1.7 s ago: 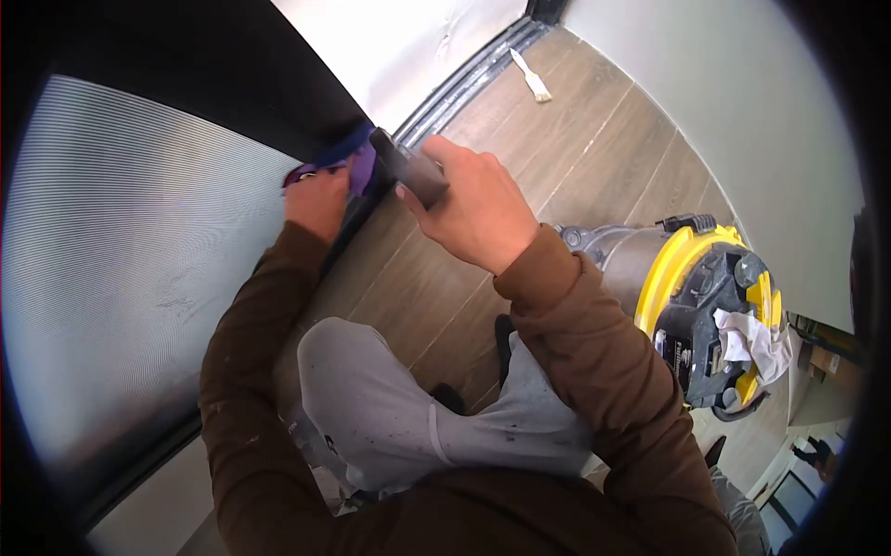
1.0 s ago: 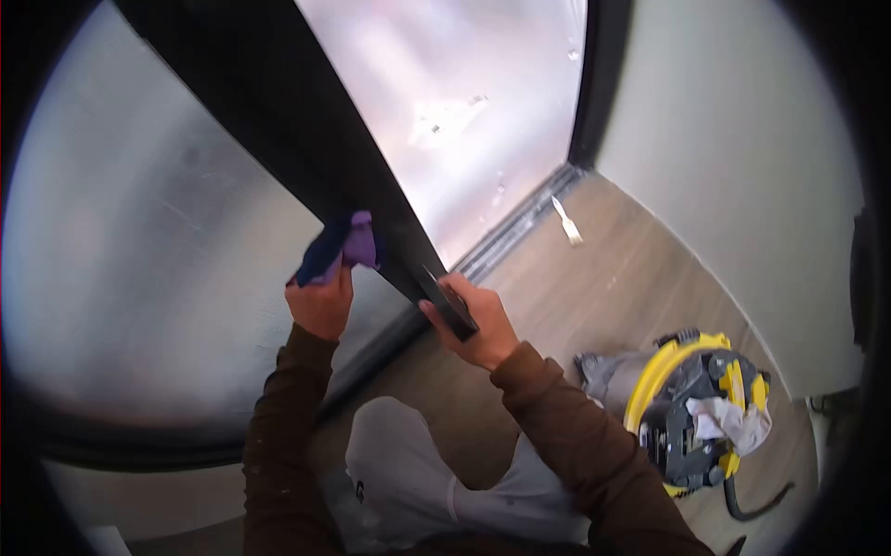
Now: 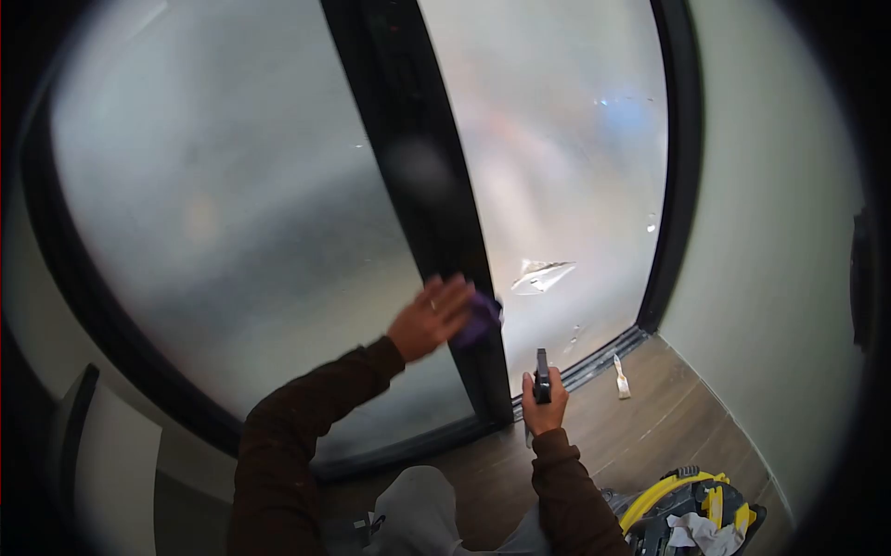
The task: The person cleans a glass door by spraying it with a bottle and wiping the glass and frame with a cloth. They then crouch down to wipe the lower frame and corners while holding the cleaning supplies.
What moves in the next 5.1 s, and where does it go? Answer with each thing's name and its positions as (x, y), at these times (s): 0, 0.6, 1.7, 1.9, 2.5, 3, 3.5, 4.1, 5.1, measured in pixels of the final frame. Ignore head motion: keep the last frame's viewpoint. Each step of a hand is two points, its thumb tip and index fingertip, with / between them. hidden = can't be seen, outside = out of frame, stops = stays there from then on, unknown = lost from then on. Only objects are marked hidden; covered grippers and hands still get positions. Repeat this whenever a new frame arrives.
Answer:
purple and blue cloth: (475, 317) (297, 215) hidden hidden hidden hidden hidden hidden hidden
white spray bottle with black trigger: (542, 379) (535, 373) hidden hidden hidden hidden hidden outside hidden
left hand: (449, 318)/(461, 306) (310, 242)/(281, 203) unknown

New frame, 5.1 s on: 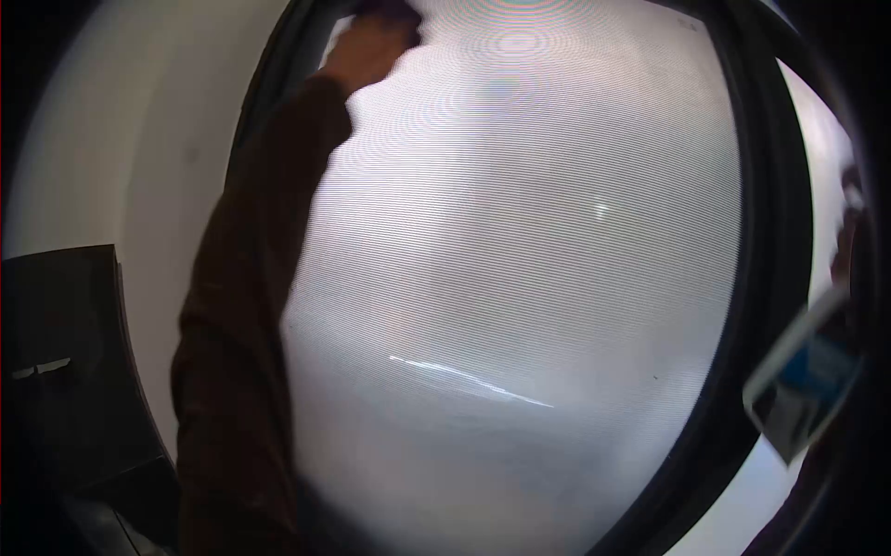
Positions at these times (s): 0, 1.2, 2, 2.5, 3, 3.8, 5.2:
purple and blue cloth: (390, 21) (362, 43) (771, 38) outside outside hidden (339, 469)
white spray bottle with black trigger: (810, 354) (844, 338) hidden hidden hidden (824, 424) hidden
left hand: (407, 39)/(406, 27) (392, 66)/(385, 58) (775, 38)/(744, 4) outside outside outside (372, 462)/(348, 448)

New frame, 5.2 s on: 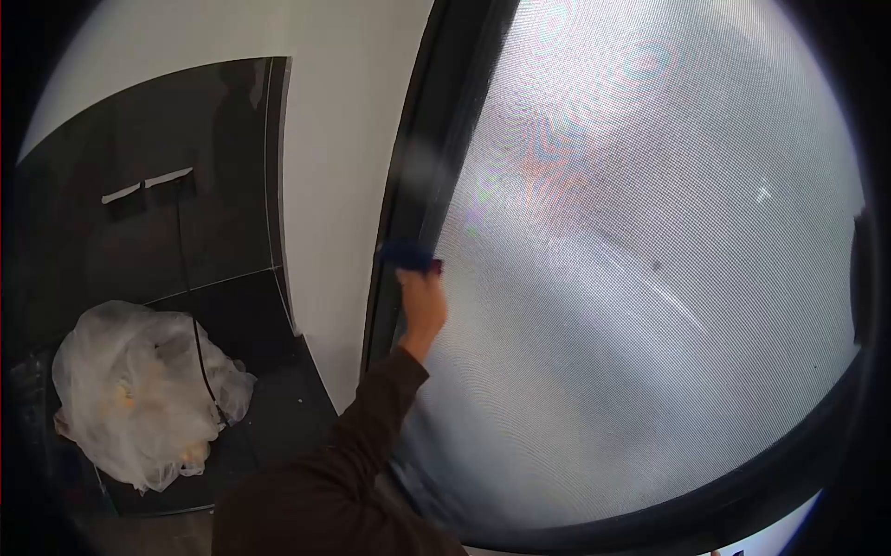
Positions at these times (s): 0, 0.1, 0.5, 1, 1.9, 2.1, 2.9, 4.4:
purple and blue cloth: (411, 259) (471, 205) (418, 297) (386, 354) (368, 341) (390, 357) (394, 369) (435, 458)
left hand: (434, 262)/(425, 249) (501, 229)/(500, 228) (517, 73)/(498, 38) (393, 342)/(402, 346) (374, 335)/(383, 339) (388, 336)/(394, 338) (409, 366)/(418, 366) (452, 453)/(463, 454)
right hand: (687, 547)/(697, 528) (680, 555)/(692, 534) outside outside outside outside outside outside

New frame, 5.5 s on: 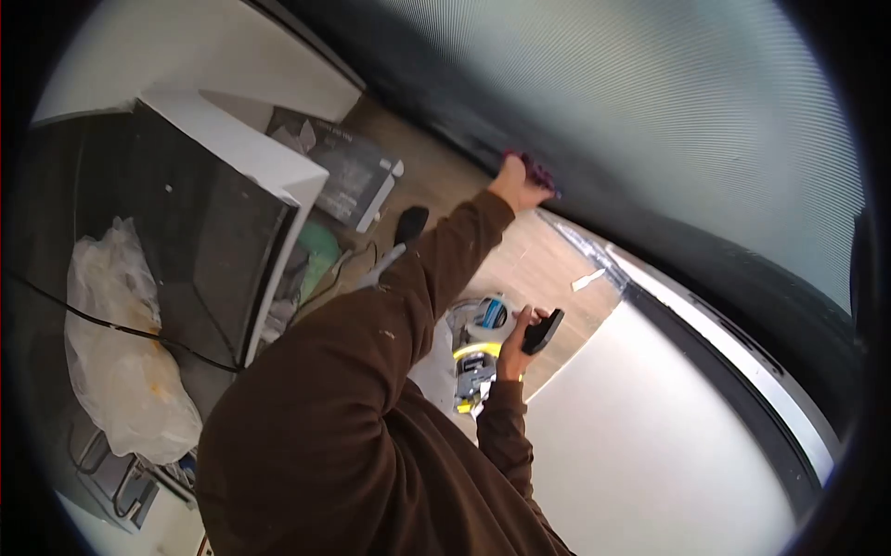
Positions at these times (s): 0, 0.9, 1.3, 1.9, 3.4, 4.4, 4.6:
purple and blue cloth: (535, 172) (455, 130) (362, 73) (530, 191) (723, 387) (711, 372) (654, 265)
white spray bottle with black trigger: (504, 322) (460, 310) (459, 309) (463, 310) (531, 471) (535, 444) (535, 434)
black-framed sliding mesh screen door: (668, 104) (668, 104) (668, 104) (668, 104) (668, 104) (754, 6) (731, 43)
left hand: (522, 151)/(535, 160) (454, 120)/(472, 120) (361, 74)/(366, 65) (520, 183)/(529, 183) (748, 383)/(743, 365) (717, 412)/(753, 357) (605, 315)/(685, 207)
right hand: (528, 309)/(534, 309) (470, 311)/(473, 310) (464, 314)/(470, 311) (471, 314)/(473, 310) (547, 470)/(546, 467) (548, 437)/(547, 434) (546, 426)/(543, 425)

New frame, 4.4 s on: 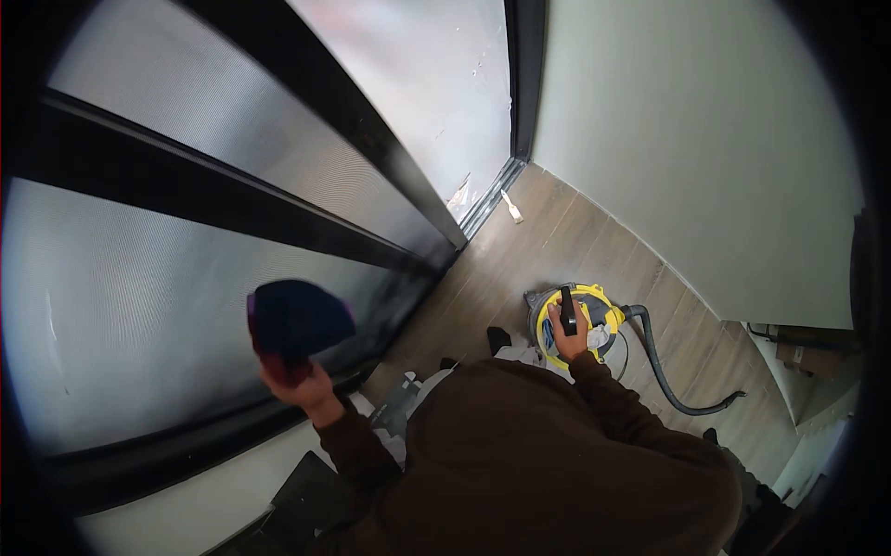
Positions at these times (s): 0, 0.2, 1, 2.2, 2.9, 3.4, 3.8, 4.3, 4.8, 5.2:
purple and blue cloth: (295, 325) (264, 379) (233, 397) (291, 328) (295, 343) (287, 409) (282, 425) (276, 436) (249, 459) (244, 459)
white spray bottle with black trigger: (562, 320) (551, 320) (509, 349) (483, 352) (366, 430) (288, 452) (277, 470) (285, 473) (309, 441) (312, 444)
black-framed sliding mesh screen door: (195, 257) (226, 244) (249, 232) (142, 367) (72, 461) stops
left hand: (266, 368)/(260, 341) (246, 418)/(239, 396) (224, 420)/(212, 403) (281, 336)/(293, 330) (272, 354)/(280, 330) (274, 422)/(273, 404) (272, 437)/(267, 420) (269, 447)/(262, 434) (250, 476)/(246, 465) (242, 478)/(236, 466)
right hand: (551, 309)/(558, 305) (537, 313)/(546, 310) (499, 334)/(510, 329) (476, 335)/(486, 322) (353, 428)/(355, 398) (268, 441)/(276, 436) (258, 463)/(262, 458) (262, 467)/(266, 462) (287, 423)/(298, 414) (314, 442)/(314, 418)

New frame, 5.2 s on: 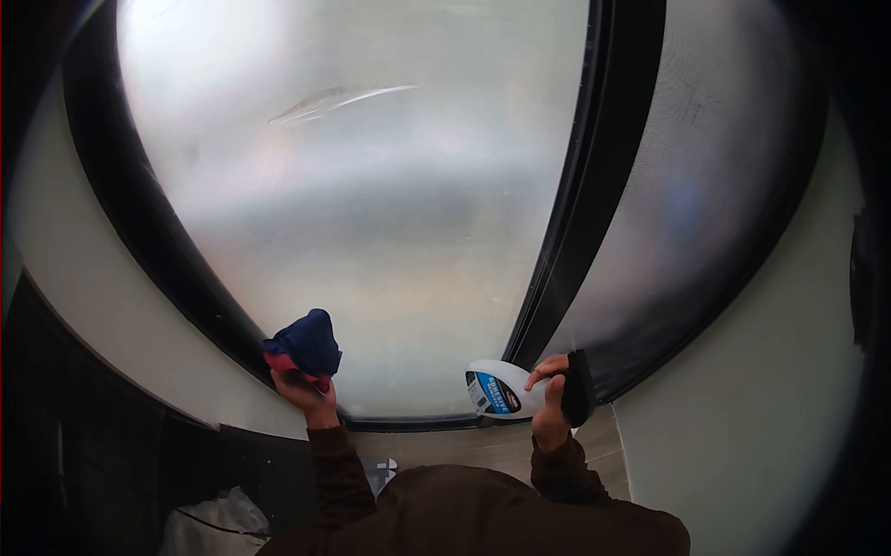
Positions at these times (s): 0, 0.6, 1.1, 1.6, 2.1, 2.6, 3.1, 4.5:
purple and blue cloth: (305, 349) (439, 223) (450, 14) (407, 84) (459, 165) outside (524, 242) (376, 153)
white spray bottle with black trigger: (518, 389) (515, 375) (496, 382) (509, 286) (492, 236) (528, 259) (513, 285) (434, 253)
left hand: (272, 358)/(289, 343) (445, 248)/(457, 221) (434, 40)/(459, 4) (404, 118)/(416, 68) (443, 183)/(471, 154) outside (528, 263)/(519, 230) (386, 192)/(391, 154)
right hand: (562, 379)/(544, 371) (545, 345)/(535, 347) (514, 353)/(513, 357) (516, 245)/(525, 254) (509, 166)/(520, 186) (551, 188)/(562, 206) (527, 225)/(541, 235) (400, 243)/(428, 246)

